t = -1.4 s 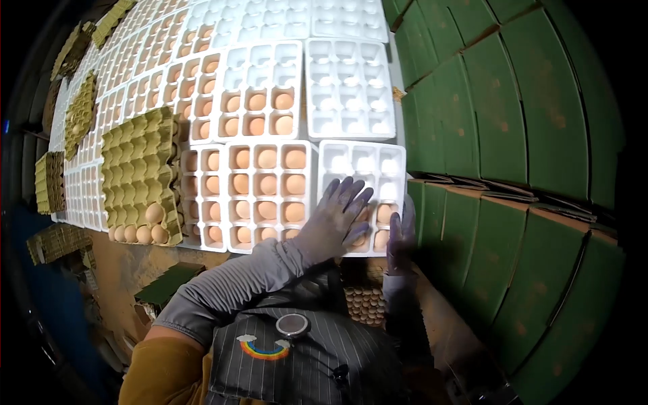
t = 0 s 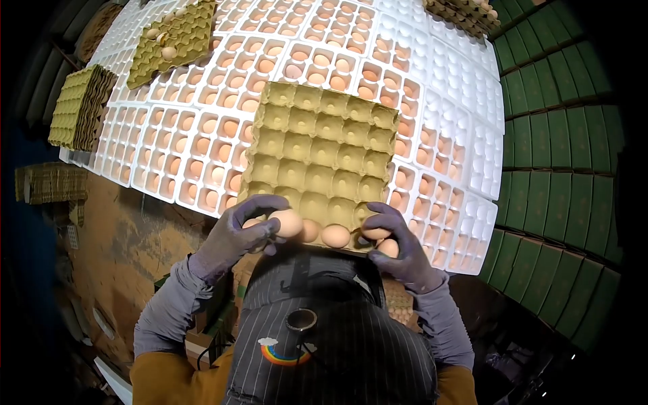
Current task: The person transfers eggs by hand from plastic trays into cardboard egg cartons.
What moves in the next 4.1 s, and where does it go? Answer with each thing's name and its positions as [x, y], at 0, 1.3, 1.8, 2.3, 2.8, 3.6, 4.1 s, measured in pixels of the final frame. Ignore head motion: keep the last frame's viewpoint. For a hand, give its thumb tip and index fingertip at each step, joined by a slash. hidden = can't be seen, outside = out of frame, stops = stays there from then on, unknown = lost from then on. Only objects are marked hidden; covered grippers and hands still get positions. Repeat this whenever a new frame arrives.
olive cardboard egg tray: [320, 162] [320, 162] [320, 162] [320, 165] [155, 144] stops
handful of brown eggs: [282, 225] [484, 205] [498, 203] hidden hidden hidden hidden
handful of brown eggs: [380, 237] [485, 233] [484, 215] [484, 215] hidden hidden hidden
handful of brown eggs: hidden hidden hidden hidden [369, 125] [363, 125] [371, 107]
left hand: [281, 228]/[285, 213] [481, 220]/[485, 209] [493, 208]/[501, 186] [240, 170]/[229, 165] [147, 169]/[134, 160] [271, 108]/[277, 90] [297, 112]/[293, 97]
right hand: [364, 252]/[365, 227] [487, 232]/[493, 224] [499, 221]/[505, 209] [357, 246]/[379, 203] [381, 146]/[385, 125] [358, 133]/[365, 117] [359, 114]/[355, 96]

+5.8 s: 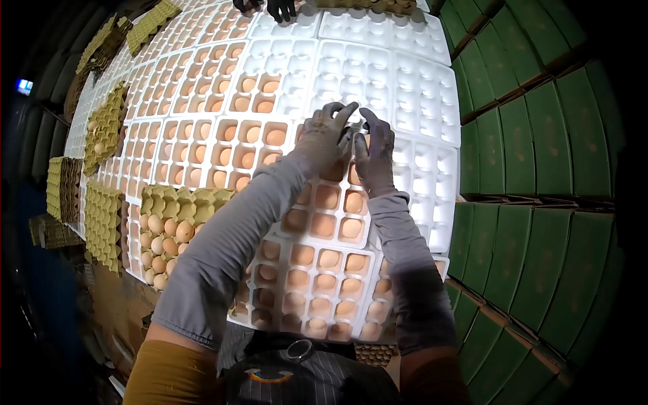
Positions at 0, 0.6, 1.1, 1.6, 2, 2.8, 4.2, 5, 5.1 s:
handful of brown eggs: [360, 144] [355, 165] stops
handful of brown eggs: [155, 225] [157, 227] [153, 224] [165, 220] [172, 217] [148, 239] [408, 213] [390, 219] [390, 219]
handful of brown eggs: hidden [219, 235] [212, 233] [205, 232] [190, 239] [201, 204] [437, 220] stops
handful of brown eggs: [203, 254] [203, 254] [203, 254] [203, 254] [203, 254] [203, 254] [203, 254] [216, 259] [216, 260]
left hand: [346, 129]/[353, 105] [146, 234]/[145, 216] [142, 233]/[142, 215] [151, 232]/[151, 212] [160, 234]/[160, 223] [122, 250]/[133, 229] [434, 206]/[443, 178] [138, 252]/[138, 237] [139, 247]/[141, 233]
right hand: [358, 139]/[360, 114] [220, 254]/[210, 231] [192, 242]/[199, 224] [184, 231]/[192, 220] [170, 258]/[177, 235] [187, 228]/[186, 219] [455, 213]/[464, 195] [213, 267]/[205, 249] [205, 265]/[204, 247]

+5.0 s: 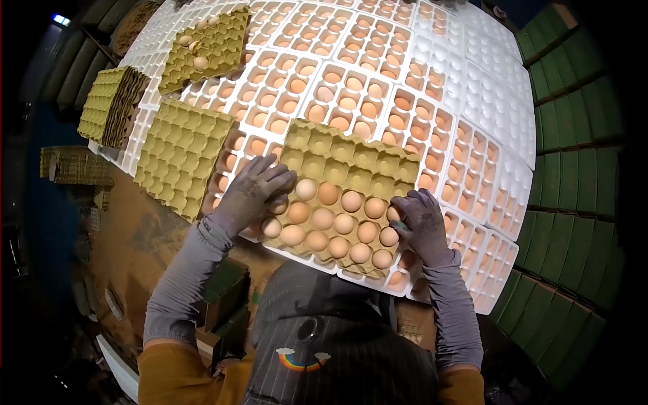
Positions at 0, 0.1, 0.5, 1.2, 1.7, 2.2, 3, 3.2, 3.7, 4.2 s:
handful of brown eggs: [289, 187] [287, 185] [301, 188] [327, 181] [417, 133] [451, 85] [445, 85] [445, 85] [445, 85] hidden
handful of brown eggs: [393, 213] [410, 211] [385, 204] [409, 214] [467, 193] [477, 106] [487, 117] stops
handful of brown eggs: hidden hidden hidden [317, 213] [317, 213] [317, 213] [317, 213] [317, 213] [317, 213] [260, 201]
left hand: [277, 192]/[291, 172] [277, 186]/[293, 169] [298, 194]/[299, 176] [323, 197]/[332, 176] [425, 128]/[412, 118] [464, 90]/[462, 81] [494, 114]/[490, 87] [440, 130]/[430, 99] [290, 215]/[298, 196] [268, 194]/[271, 190]
right hand: [399, 219]/[401, 199] [409, 214]/[410, 196] [381, 211]/[383, 196] [404, 216]/[399, 199] [477, 186]/[468, 180] [474, 110]/[476, 97] [498, 103]/[501, 88] [508, 112]/[514, 104] [435, 219]/[439, 199] [378, 242]/[386, 230]

